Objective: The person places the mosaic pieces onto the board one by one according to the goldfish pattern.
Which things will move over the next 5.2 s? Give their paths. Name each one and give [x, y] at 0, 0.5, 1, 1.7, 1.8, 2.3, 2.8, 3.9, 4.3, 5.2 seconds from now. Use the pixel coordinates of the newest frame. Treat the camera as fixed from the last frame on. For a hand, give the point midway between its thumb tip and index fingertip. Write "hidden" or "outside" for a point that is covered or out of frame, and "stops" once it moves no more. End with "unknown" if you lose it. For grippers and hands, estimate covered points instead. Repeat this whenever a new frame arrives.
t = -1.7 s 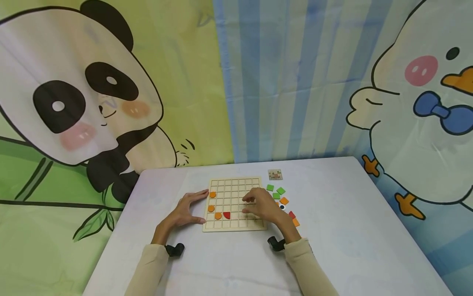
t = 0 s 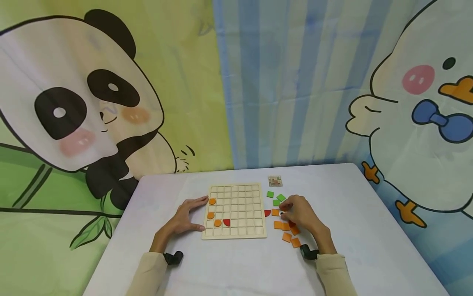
white tile with black eye dot: [282, 214] [282, 214] [281, 211] [271, 213] [269, 213] [261, 213] [248, 213] [229, 213] [227, 214] [226, 214]
right hand: [279, 213] [280, 216] [278, 214] [268, 216] [266, 217] [258, 215] [245, 214] [226, 214] stops

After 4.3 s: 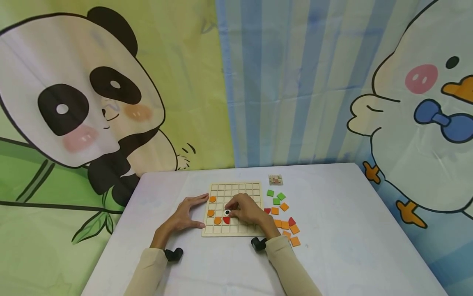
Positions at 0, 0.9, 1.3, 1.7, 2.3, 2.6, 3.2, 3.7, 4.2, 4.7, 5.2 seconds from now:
orange square tile: [285, 206] [285, 206] [285, 206] [285, 206] [284, 206] [284, 206] [284, 206] [283, 205] [265, 202] [247, 205] [236, 204]
right hand: [224, 212] [223, 212] [233, 206] [245, 204] [267, 204] [276, 205] [283, 209] [283, 206] [263, 205] [246, 207] [235, 206]

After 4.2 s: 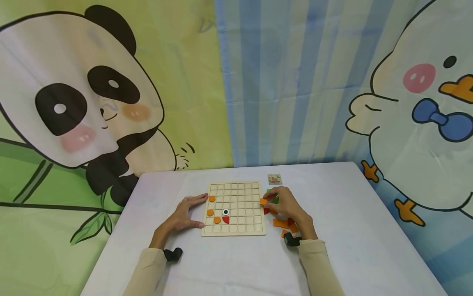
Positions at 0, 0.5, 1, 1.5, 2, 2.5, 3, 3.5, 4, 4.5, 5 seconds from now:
orange square tile: [264, 201] [247, 205] [236, 204] [231, 204] [228, 204] stops
right hand: [262, 204] [245, 206] [234, 205] [229, 205] [226, 205] [226, 204] [225, 205] [236, 199] [264, 207] stops

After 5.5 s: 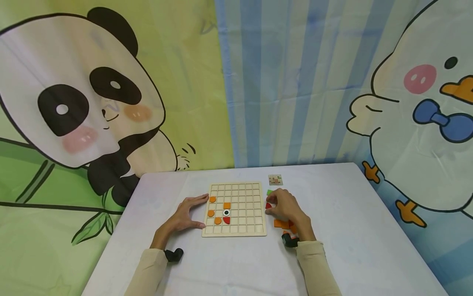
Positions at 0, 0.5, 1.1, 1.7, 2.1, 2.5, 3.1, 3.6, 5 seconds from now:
red quarter-circle tile: [268, 206] [268, 202] [250, 196] [230, 196] stops
right hand: [264, 208] [265, 205] [246, 199] [228, 198] [226, 196] [224, 198] [224, 198] [226, 194] [276, 209]

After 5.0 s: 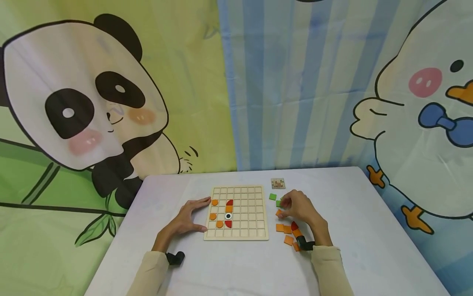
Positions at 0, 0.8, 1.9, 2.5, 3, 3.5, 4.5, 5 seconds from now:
orange square tile: [279, 213] [280, 213] [268, 211] [261, 215] [254, 219] [246, 222] [236, 224] [235, 224]
right hand: [278, 213] [279, 216] [267, 214] [259, 217] [252, 221] [244, 224] [234, 226] [233, 226]

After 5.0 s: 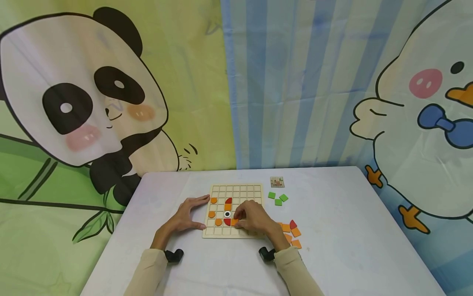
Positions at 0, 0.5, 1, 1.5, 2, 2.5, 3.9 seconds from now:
orange square tile: [281, 225] [281, 225] [281, 225] [281, 225] [281, 225] [279, 224] [262, 216]
right hand: [232, 224] [232, 224] [233, 223] [256, 217] [274, 224] [276, 227] [260, 219]

